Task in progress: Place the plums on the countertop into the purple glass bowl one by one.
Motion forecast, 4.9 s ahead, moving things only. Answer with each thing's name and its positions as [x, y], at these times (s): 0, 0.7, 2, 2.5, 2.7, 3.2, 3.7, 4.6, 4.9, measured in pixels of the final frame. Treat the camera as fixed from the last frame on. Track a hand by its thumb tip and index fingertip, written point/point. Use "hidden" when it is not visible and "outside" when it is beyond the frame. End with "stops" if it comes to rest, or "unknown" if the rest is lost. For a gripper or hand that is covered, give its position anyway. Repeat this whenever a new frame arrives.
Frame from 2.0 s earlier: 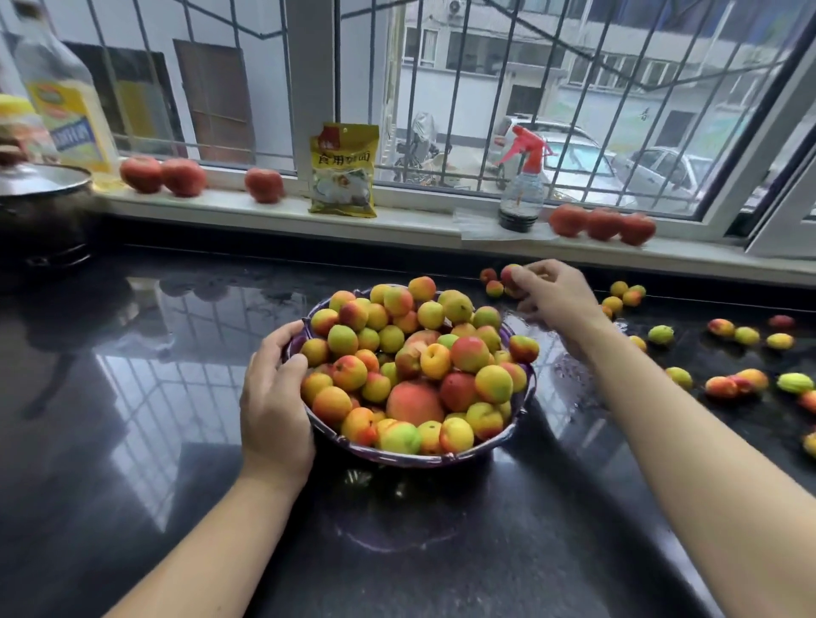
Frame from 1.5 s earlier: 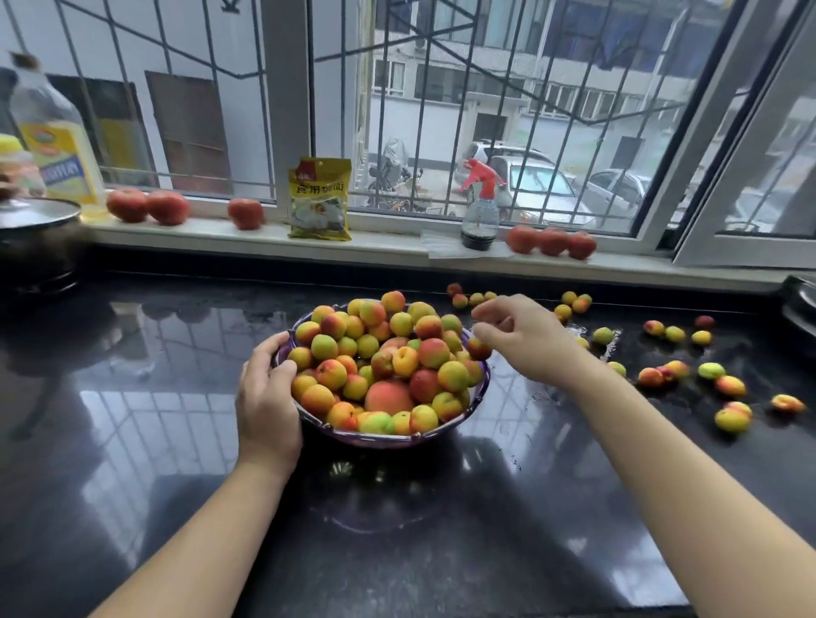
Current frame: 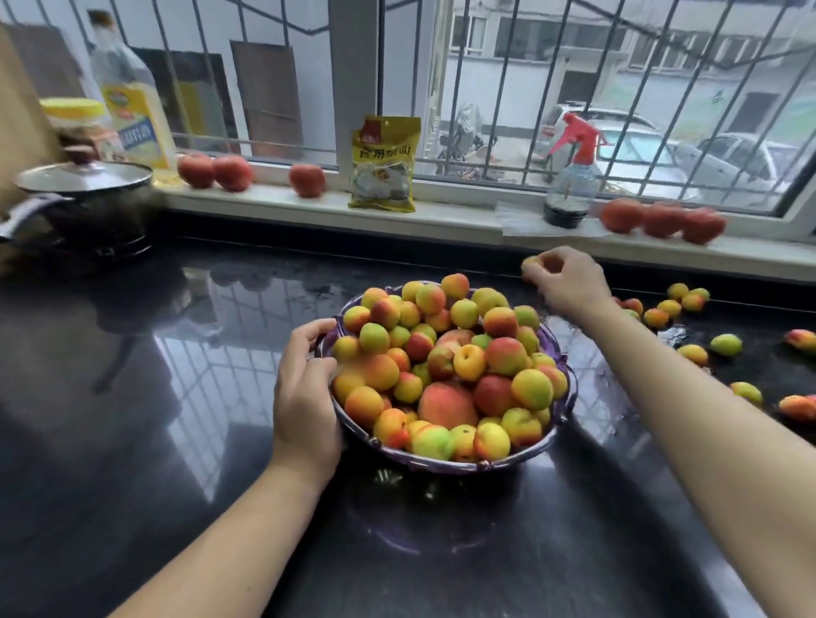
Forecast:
purple glass bowl: [445, 386] [445, 386] [441, 384] [433, 386] [436, 386] [438, 379] [439, 383] [436, 370] [440, 378]
yellow blushed plum: [563, 293] [563, 293] [527, 268] hidden hidden hidden hidden hidden hidden
small yellow plum: [574, 287] [574, 287] [574, 287] [574, 287] [574, 287] [574, 287] [574, 287] [574, 287] [560, 297]
left hand: [331, 365]/[345, 330] [329, 364]/[340, 319] [331, 364]/[343, 321] [327, 390]/[326, 344] [276, 358]/[295, 356] [313, 297]/[350, 296] [327, 294]/[379, 300] [341, 300]/[384, 301] [341, 302]/[381, 298]
right hand: [522, 262]/[531, 266] [603, 321]/[586, 320] [514, 276]/[515, 255] [609, 329]/[592, 333] [588, 355]/[535, 393] [544, 301]/[540, 284] [522, 272]/[525, 255] [590, 356]/[579, 350] [566, 300]/[566, 273]

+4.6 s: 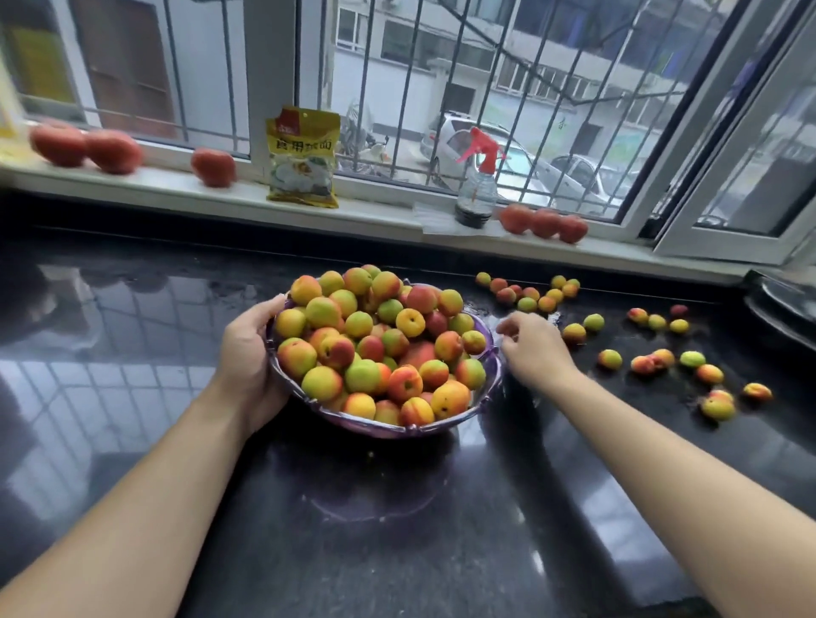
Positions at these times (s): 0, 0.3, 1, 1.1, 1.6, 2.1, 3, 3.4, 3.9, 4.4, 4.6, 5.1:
purple glass bowl: [385, 361] [390, 368] [379, 362] [381, 360] [404, 353] [410, 351] [412, 350] stops
small yellow plum: [483, 279] [475, 288] [446, 320] [453, 282] stops
orange-yellow plum: [574, 334] [574, 334] [574, 334] [574, 334] [574, 334] [561, 315] [434, 342] stops
yellow-green plum: [527, 305] [527, 305] [527, 305] [527, 305] [527, 305] [527, 305] [527, 305] [523, 306] [427, 299] [413, 317] stops
red and green plum: [506, 296] [506, 296] [506, 296] [506, 296] [506, 296] [506, 296] [506, 296] [506, 296] [506, 296] [506, 296] [506, 296] [504, 278]
left hand: [288, 297]/[331, 297] [288, 299]/[327, 293] [275, 303]/[313, 301] [272, 304]/[308, 302] [300, 318]/[310, 305] [303, 324]/[319, 309] [303, 326]/[314, 309] [306, 325]/[314, 306] [307, 325]/[317, 306] [302, 326]/[311, 307] [300, 327]/[313, 308] [310, 323]/[320, 304]
right hand: [508, 337]/[498, 333] [481, 291]/[478, 267] [425, 324]/[423, 319] [465, 305]/[459, 310] [529, 366]/[520, 355] [561, 331]/[558, 321] [540, 330]/[536, 316] [525, 311]/[534, 301] [439, 302]/[421, 286] [518, 300]/[511, 293] [497, 309]/[507, 283] [497, 286]/[497, 279]

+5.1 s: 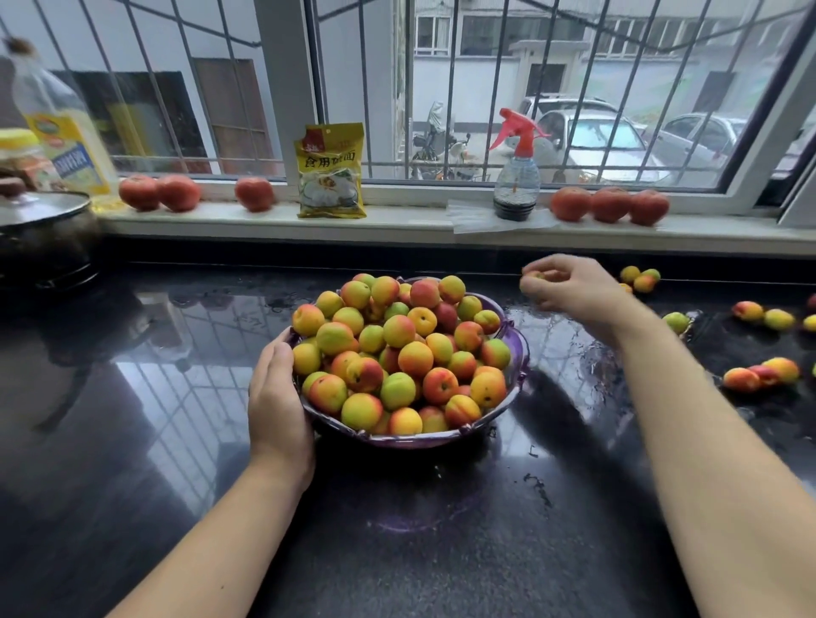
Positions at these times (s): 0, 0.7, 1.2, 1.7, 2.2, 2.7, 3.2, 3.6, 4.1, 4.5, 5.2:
purple glass bowl: [407, 367] [407, 368] [409, 366] [405, 367] [408, 361] [455, 348] stops
red and green plum: [534, 276] [490, 350] [490, 350] hidden hidden hidden hidden hidden hidden hidden hidden
red-orange plum: [544, 284] [544, 284] [537, 277] [474, 336] [469, 326] hidden hidden hidden hidden hidden hidden
golden yellow plum: [689, 372] [689, 372] [689, 372] [689, 372] [689, 372] [626, 361] [552, 349] stops
large yellow plum: outside outside outside outside outside outside outside outside [759, 409] [684, 383] [504, 349]
left hand: [286, 340]/[306, 320] [284, 343]/[304, 322] [284, 342]/[305, 322] [283, 343]/[304, 323] [283, 346]/[304, 325] [349, 345]/[348, 326] stops
right hand: [520, 287]/[523, 279] [561, 283]/[553, 279] [535, 296]/[543, 279] [470, 339]/[478, 328] [556, 314]/[544, 321] [678, 388]/[671, 362] [562, 350]/[559, 334] [665, 358]/[654, 350] [792, 435]/[806, 415] [678, 388]/[676, 364] [651, 394]/[648, 378]

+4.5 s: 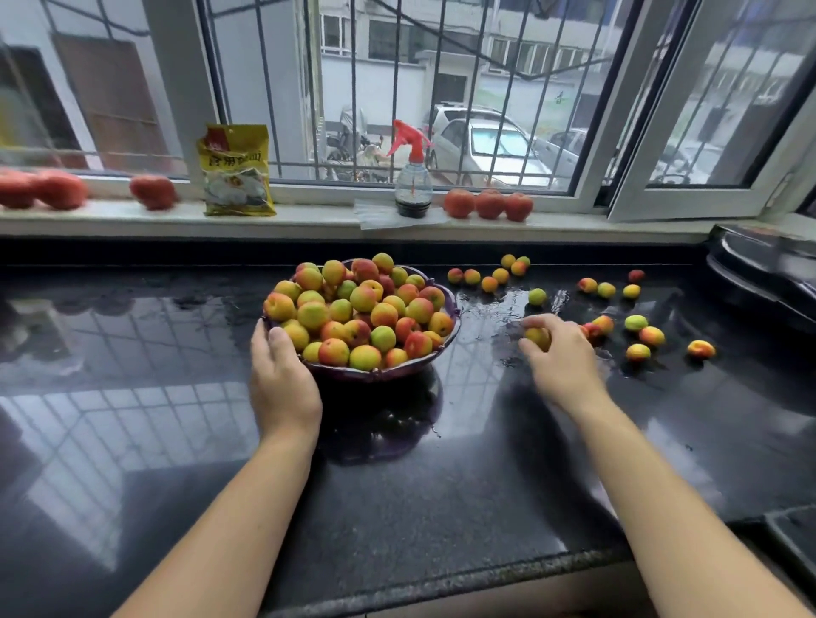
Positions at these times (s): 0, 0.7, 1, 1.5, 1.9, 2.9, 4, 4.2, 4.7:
purple glass bowl: [363, 325] [360, 324] [361, 325] [363, 324] [360, 325] [364, 328] [369, 323] [403, 320] [444, 322]
large yellow plum: [537, 338] [402, 322] stops
bright red-orange plum: [585, 331] [585, 331] [576, 328] [561, 324] [411, 288] [410, 292] [410, 292] [410, 292] hidden
round green plum: [537, 297] [537, 297] [537, 297] [537, 297] [537, 297] [518, 294] hidden hidden hidden
red and yellow plum: [637, 353] [637, 353] [637, 353] [637, 353] [637, 353] [637, 353] [637, 353] [636, 346] [627, 332]
left hand: [265, 326]/[261, 310] [264, 327]/[262, 310] [266, 326]/[263, 310] [265, 323]/[265, 307] [265, 325]/[260, 308] [262, 328]/[258, 310] [276, 322]/[278, 304] [313, 312]/[318, 302] [361, 293]/[380, 291]
right hand: [527, 339]/[526, 321] [515, 348]/[515, 337] [536, 338]/[552, 321] [559, 329]/[560, 319] [406, 275]/[403, 272] [503, 306]/[501, 301] [542, 333]/[541, 320] [624, 353]/[633, 334] [614, 334]/[621, 326]

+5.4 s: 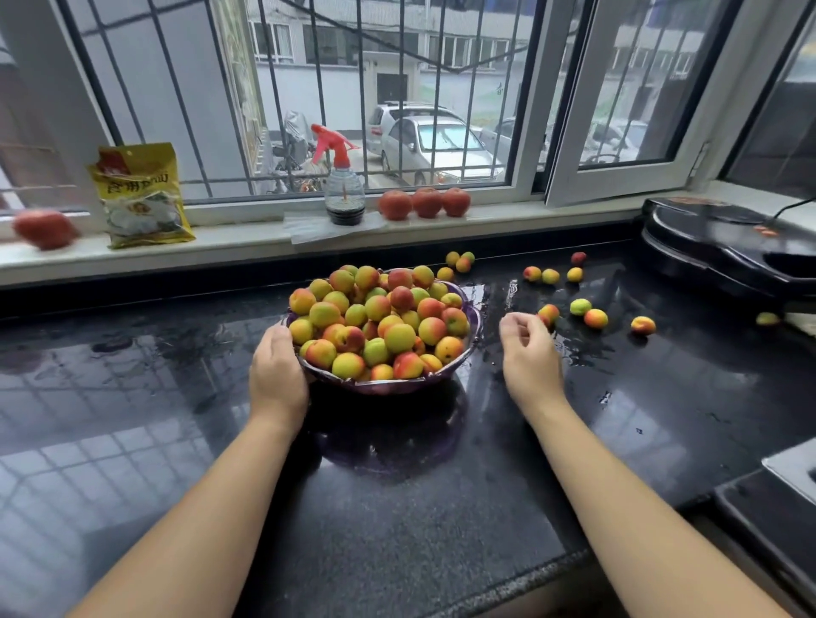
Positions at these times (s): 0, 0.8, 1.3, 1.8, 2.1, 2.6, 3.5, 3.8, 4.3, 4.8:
purple glass bowl: [381, 336] [417, 341] stops
orange plum: [548, 315] [549, 313] [550, 316] [550, 315] [550, 315] [546, 319] [516, 330] [505, 334] stops
orange and yellow plum: [595, 319] [595, 319] [595, 319] [595, 319] [595, 319] [595, 319] [595, 319] [595, 319] [589, 311] [583, 304]
left hand: [274, 328]/[305, 334] [310, 327]/[327, 319] [319, 338]/[327, 325] [326, 344]/[325, 330] [323, 347]/[326, 332] [318, 349]/[324, 334] [319, 344]/[328, 334] [323, 344]/[327, 330] [321, 347]/[326, 331] [317, 348]/[326, 335]
right hand: [506, 319]/[502, 319] [526, 331]/[529, 318] [541, 317]/[548, 306] [443, 270]/[436, 271] [561, 333]/[557, 314] [541, 316]/[552, 313] [440, 267]/[437, 256] [537, 287]/[526, 292] [570, 322]/[593, 293] [569, 297]/[575, 294]

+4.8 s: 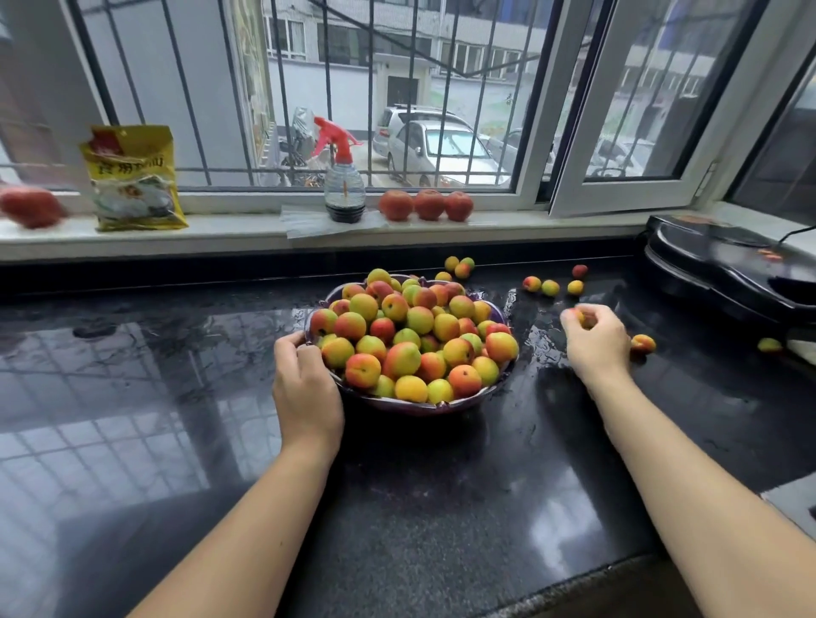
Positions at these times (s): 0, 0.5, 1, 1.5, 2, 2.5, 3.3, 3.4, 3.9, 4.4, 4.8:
purple glass bowl: [411, 350] [408, 351] [410, 351] [409, 351] [406, 352] [411, 350] [439, 351] stops
orange and yellow plum: [583, 317] [478, 325] stops
light green plum: [580, 321] [580, 321] [580, 321] [563, 338] [413, 311] [434, 337] stops
creased orange-red plum: [643, 344] [643, 344] [643, 344] [643, 344] [643, 344] [643, 344] [590, 331] [584, 330] [531, 335] hidden hidden
left hand: [304, 348]/[315, 334] [308, 341]/[316, 329] [314, 345]/[320, 313] [312, 346]/[309, 313] [312, 343]/[313, 313] [315, 345]/[317, 315] [344, 349]/[347, 346] [344, 351]/[350, 348] [348, 347]/[352, 349] [580, 392]/[599, 377] [642, 398]/[610, 392]
right hand: [569, 310]/[575, 307] [473, 284]/[471, 290] [545, 329]/[561, 307] [567, 345]/[556, 329] [407, 313]/[401, 290] [528, 321]/[518, 315] [598, 356]/[589, 340] [581, 330]/[574, 315] [520, 284]/[516, 277] [635, 351]/[619, 341] [734, 341]/[735, 334]

